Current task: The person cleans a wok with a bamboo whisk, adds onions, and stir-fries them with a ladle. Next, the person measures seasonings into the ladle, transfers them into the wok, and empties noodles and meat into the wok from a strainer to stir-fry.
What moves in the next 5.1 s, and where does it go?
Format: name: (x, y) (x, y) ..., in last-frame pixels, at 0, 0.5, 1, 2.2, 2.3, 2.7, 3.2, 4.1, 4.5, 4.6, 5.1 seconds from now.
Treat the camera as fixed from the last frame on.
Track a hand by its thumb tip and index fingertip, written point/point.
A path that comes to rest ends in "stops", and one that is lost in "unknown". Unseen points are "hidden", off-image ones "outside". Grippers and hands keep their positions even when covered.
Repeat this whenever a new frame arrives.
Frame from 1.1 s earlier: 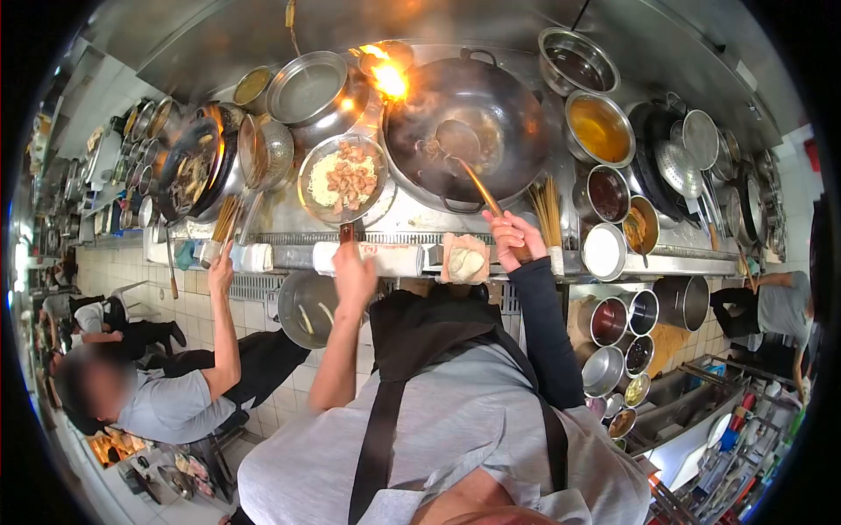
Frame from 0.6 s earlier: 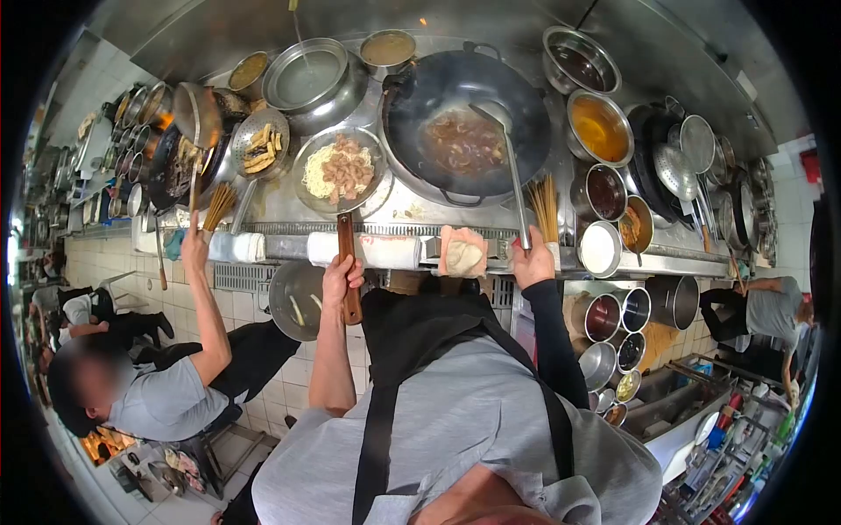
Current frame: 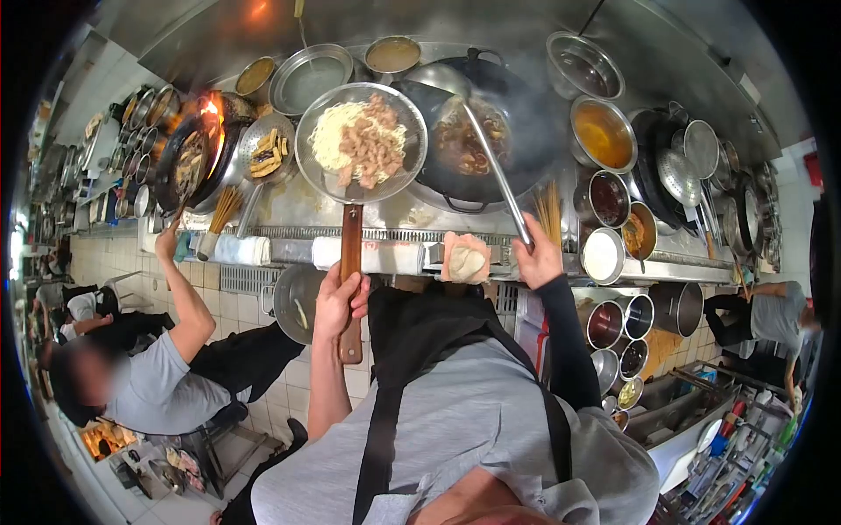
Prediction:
mesh strainer with wooden handle: (360, 147) (415, 120) (417, 108) (414, 97) (418, 97) (412, 96) (412, 93) (439, 103) (468, 118) (468, 118) (442, 89)
long steel ladle: (473, 118) (492, 141) (496, 123) (491, 107) (483, 106) (495, 137) (506, 138) (513, 155) (525, 163) (526, 159) (506, 146)
pile of pale yellow noodles: (335, 134) (396, 105) (400, 93) (409, 91) (413, 90) (410, 92) (417, 94) (464, 122) (479, 140) (484, 143) (477, 147)
pile of meat pieces: (372, 144) (440, 130) (445, 119) (475, 127) (478, 129) (484, 144) (501, 168) (501, 168) hidden hidden hidden
left hand: (359, 273)/(361, 265) (405, 225)/(403, 222) (403, 210)/(401, 204) (398, 206)/(397, 198) (400, 207)/(399, 200) (397, 205)/(396, 196) (397, 202)/(395, 193) (421, 208)/(418, 197) (415, 218)/(413, 198) (412, 220)/(408, 197) (389, 213)/(382, 187)
right hand: (518, 244)/(524, 217) (529, 247)/(533, 219) (541, 236)/(543, 205) (538, 214)/(537, 182) (532, 205)/(531, 174) (550, 246)/(551, 212) (554, 245)/(556, 213) (515, 216)/(519, 221) (516, 243)/(515, 239) (517, 246)/(521, 238) (507, 243)/(519, 223)

